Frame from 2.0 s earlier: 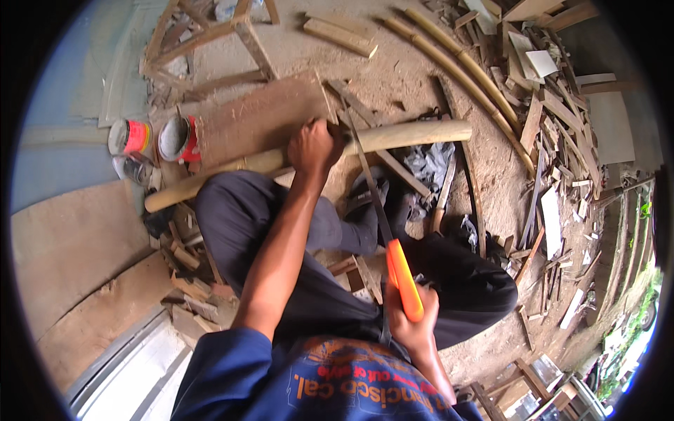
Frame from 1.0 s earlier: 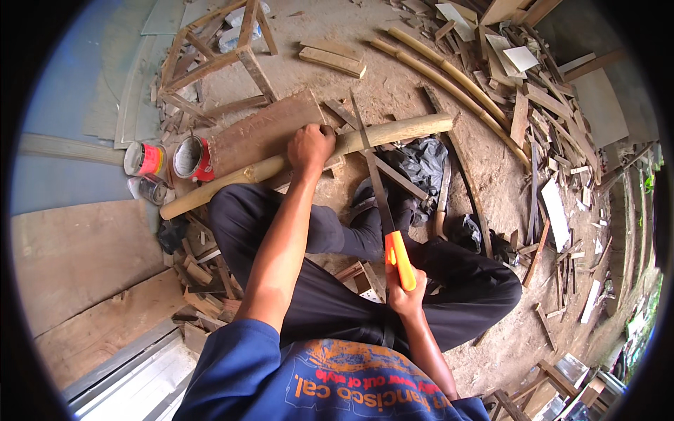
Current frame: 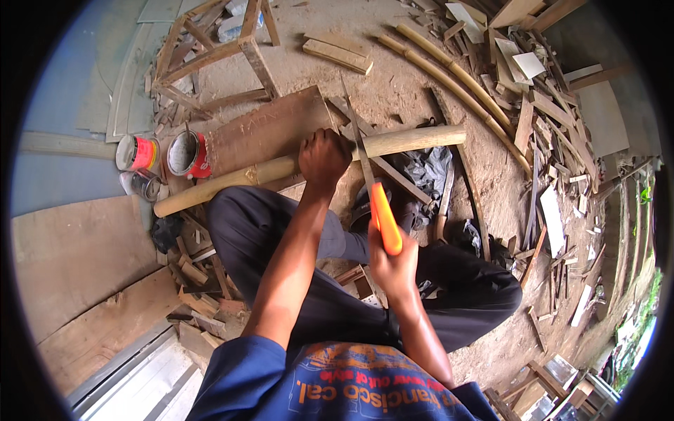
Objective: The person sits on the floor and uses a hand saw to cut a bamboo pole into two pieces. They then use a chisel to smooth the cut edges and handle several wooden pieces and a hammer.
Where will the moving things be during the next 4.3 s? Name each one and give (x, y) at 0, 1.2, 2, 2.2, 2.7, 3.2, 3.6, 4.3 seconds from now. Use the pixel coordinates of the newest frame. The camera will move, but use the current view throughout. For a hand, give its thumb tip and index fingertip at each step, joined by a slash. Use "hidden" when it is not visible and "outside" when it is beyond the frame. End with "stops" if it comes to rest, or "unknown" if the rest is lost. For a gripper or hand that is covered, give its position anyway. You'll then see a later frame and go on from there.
hand saw with orange handle: (371, 181) (373, 186) (375, 186) (380, 178) (418, 212) (403, 215) (403, 200) (398, 187)
long bamboo pole: (305, 161) (309, 158) (310, 168) (311, 165) (319, 143) (311, 138) stops
left hand: (339, 138)/(331, 142) (335, 134)/(327, 136) (349, 153)/(342, 153) (348, 144)/(342, 148) (354, 139)/(340, 129) (353, 147)/(337, 123) (357, 140)/(336, 116) (357, 145)/(338, 117)
right hand: (372, 235)/(374, 244) (377, 245)/(376, 247) (376, 234)/(375, 247) (381, 233)/(379, 241) (405, 268)/(406, 272) (396, 265)/(396, 269) (396, 253)/(395, 257) (390, 238)/(391, 245)

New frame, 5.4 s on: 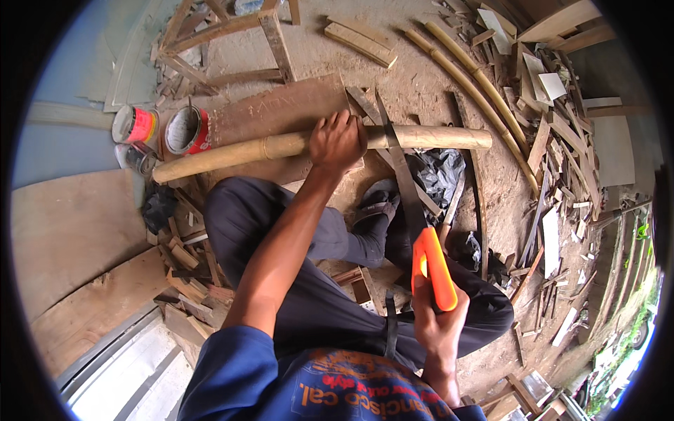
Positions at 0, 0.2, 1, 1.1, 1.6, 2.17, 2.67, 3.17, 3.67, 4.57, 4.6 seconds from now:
hand saw with orange handle: (414, 210) (416, 179) (394, 194) (395, 184) (390, 177) (397, 178) (432, 183) (407, 232) (425, 209) (390, 223) (389, 223)
long bamboo pole: (320, 141) (320, 144) (324, 138) (318, 137) (319, 126) (319, 138) (320, 144) (317, 143) stops
left hand: (360, 123)/(352, 130) (360, 124)/(352, 134) (354, 114)/(348, 116) (356, 115)/(349, 116) (347, 111)/(345, 113) (355, 120)/(349, 122) (356, 118)/(347, 125) (355, 119)/(347, 125) (353, 118)/(346, 127) (352, 112)/(343, 122) (352, 110)/(343, 121)
right hand: (417, 275)/(414, 280) (432, 229)/(427, 239) (383, 245)/(387, 252) (387, 240)/(390, 250) (382, 230)/(389, 240) (395, 230)/(392, 236) (401, 273)/(403, 274) (409, 294)/(409, 295) (435, 271)/(433, 272) (380, 282)/(385, 290) (380, 279)/(384, 287)

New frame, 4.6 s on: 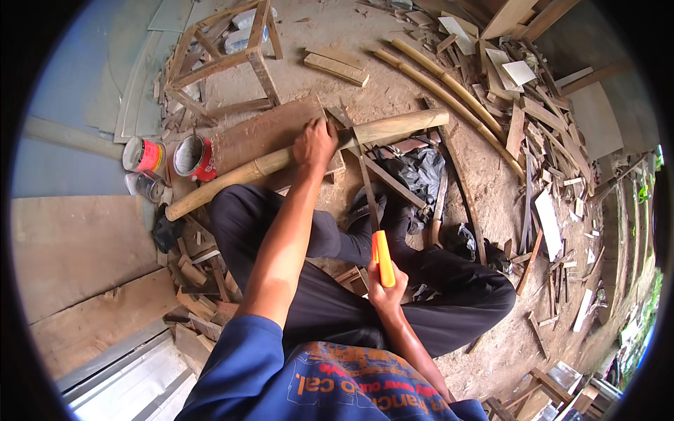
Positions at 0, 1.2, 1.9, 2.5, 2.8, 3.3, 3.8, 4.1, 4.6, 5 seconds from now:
hand saw with orange handle: (373, 208) (385, 199) (375, 204) (381, 203) (384, 216) (373, 191) (360, 142) (367, 182) (382, 212) (380, 211)
long bamboo pole: (303, 151) (300, 132) (298, 150) (299, 153) stops
left hand: (332, 120)/(326, 131) (331, 107)/(322, 113) (331, 118)/(323, 128) (329, 126)/(328, 130) (332, 130)/(330, 135) (331, 129)/(325, 133) (339, 132)/(329, 134) (335, 124)/(327, 129) (331, 120)/(326, 126) (334, 124)/(329, 132)
right hand: (371, 261)/(377, 269) (386, 252)/(388, 254) (378, 256)/(381, 262) (389, 258)/(392, 266) (389, 263)/(393, 268) (381, 241)/(385, 250) (368, 177)/(373, 187) (373, 228)/(376, 236) (390, 272)/(393, 278) (385, 269)/(390, 277)

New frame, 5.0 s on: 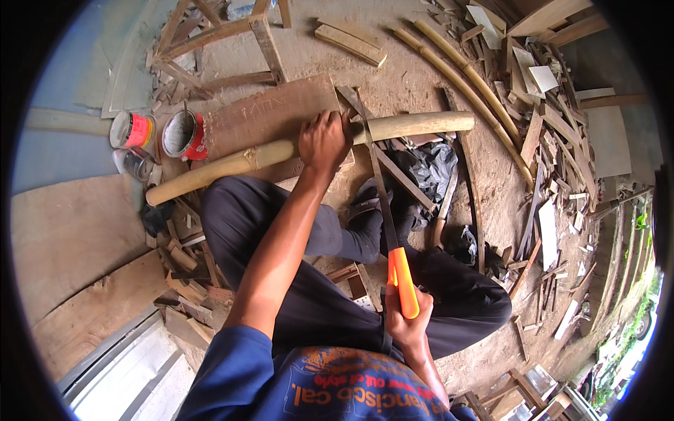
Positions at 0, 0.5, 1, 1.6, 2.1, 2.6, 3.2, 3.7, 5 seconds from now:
hand saw with orange handle: (389, 224) (382, 149) (382, 183) (383, 137) (385, 200) (384, 140) (463, 217) (467, 205) (458, 221)
long bamboo pole: (304, 145) (302, 140) (304, 135) (303, 133) (301, 134) (299, 136) (304, 140) (305, 143) (251, 122)
left hand: (343, 115)/(337, 123) (342, 119)/(335, 122) (347, 115)/(333, 116) (338, 111)/(332, 116) (336, 106)/(330, 109) (333, 107)/(327, 108) (354, 122)/(336, 117) (344, 150)/(334, 118) (296, 118)/(282, 91)
right hand: (388, 288)/(392, 296) (390, 203)/(389, 215) (385, 240)/(386, 246) (391, 186)/(389, 193) (388, 254)/(389, 261) (394, 188)/(393, 192) (444, 229)/(444, 231) (417, 207)/(453, 194) (438, 163)/(463, 139)

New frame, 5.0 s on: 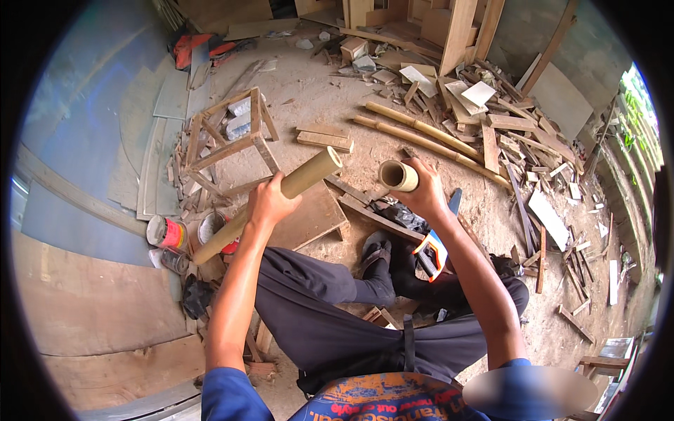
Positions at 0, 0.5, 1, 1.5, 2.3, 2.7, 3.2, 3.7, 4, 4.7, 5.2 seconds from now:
hand saw with orange handle: (439, 237) (439, 237) (439, 237) (439, 237) (439, 237) (442, 230) (443, 229) (474, 191) (473, 211) (442, 214) (442, 214)
long bamboo pole: (269, 202) (229, 226) (237, 277) hidden hidden hidden hidden hidden hidden hidden hidden
short bamboo piece: (400, 177) (370, 189) (365, 212) (359, 223) (360, 225) (355, 202) (358, 225) (357, 232) (358, 233) (325, 228) (272, 202)
machete with wooden handle: (439, 233) (439, 233) (439, 233) (439, 233) (439, 233) (439, 233) (439, 233) (439, 233) (439, 233) (436, 227) (426, 188)
left hand: (296, 194)/(284, 179) (246, 216)/(232, 212) (238, 254)/(224, 249) (318, 207)/(314, 192) (327, 194)/(330, 198) (354, 192)/(340, 178) (365, 227)/(354, 213) (366, 237)/(358, 220) (362, 240)/(353, 222) (344, 232)/(314, 214) (293, 182)/(262, 178)
right hand: (392, 190)/(400, 167) (359, 200)/(369, 181) (345, 219)/(358, 202) (339, 227)/(351, 214) (399, 249)/(398, 239) (419, 255)/(421, 254) (408, 263)/(430, 252) (445, 236)/(449, 234) (450, 249)/(452, 245) (429, 261)/(440, 253) (429, 232)/(430, 225)

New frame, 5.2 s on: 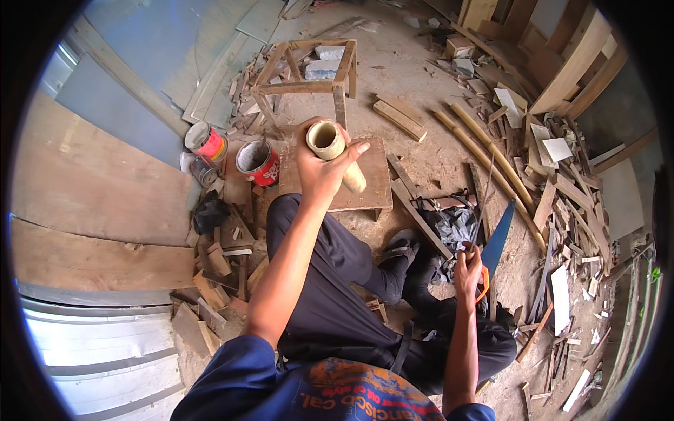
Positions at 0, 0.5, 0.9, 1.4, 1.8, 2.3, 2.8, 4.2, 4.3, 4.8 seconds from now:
short bamboo piece: (337, 156) (357, 160) (362, 165) (361, 167) (362, 169) (363, 172) (369, 177) (377, 189) (369, 191) (367, 182)
machete with wooden handle: (481, 214) (373, 155) (357, 161) (361, 161) (362, 161) (361, 164) (370, 167) (382, 179) (372, 181) (428, 182)
left hand: (368, 147)/(337, 128) (381, 161)/(361, 149) (381, 165)/(363, 152) (384, 168)/(363, 156) (378, 170)/(362, 157) (375, 172)/(363, 158) (373, 177)/(362, 162) (388, 187)/(371, 171) (381, 191)/(364, 176) (380, 186)/(371, 173)
right hand: (462, 255)/(466, 248) (361, 237)/(372, 231) (351, 223)/(364, 223) (356, 222)/(366, 223) (355, 224)/(365, 225) (358, 226)/(368, 227) (363, 237)/(373, 237) (371, 252)/(379, 256) (368, 251)/(376, 257) (379, 253)/(385, 251)

